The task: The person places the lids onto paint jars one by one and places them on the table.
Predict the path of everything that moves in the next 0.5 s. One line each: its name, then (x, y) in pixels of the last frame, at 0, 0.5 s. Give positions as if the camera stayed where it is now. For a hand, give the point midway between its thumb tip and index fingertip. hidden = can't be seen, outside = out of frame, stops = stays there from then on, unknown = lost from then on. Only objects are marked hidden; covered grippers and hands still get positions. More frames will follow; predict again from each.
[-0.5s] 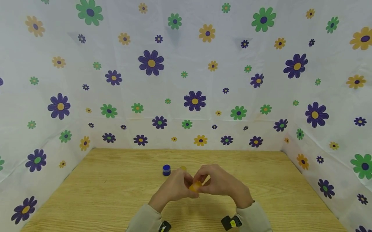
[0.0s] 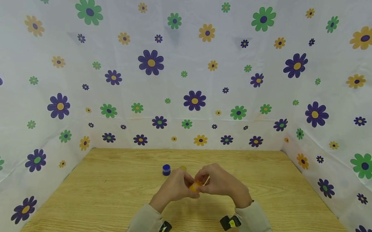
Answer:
right hand: (189, 182) (197, 172)

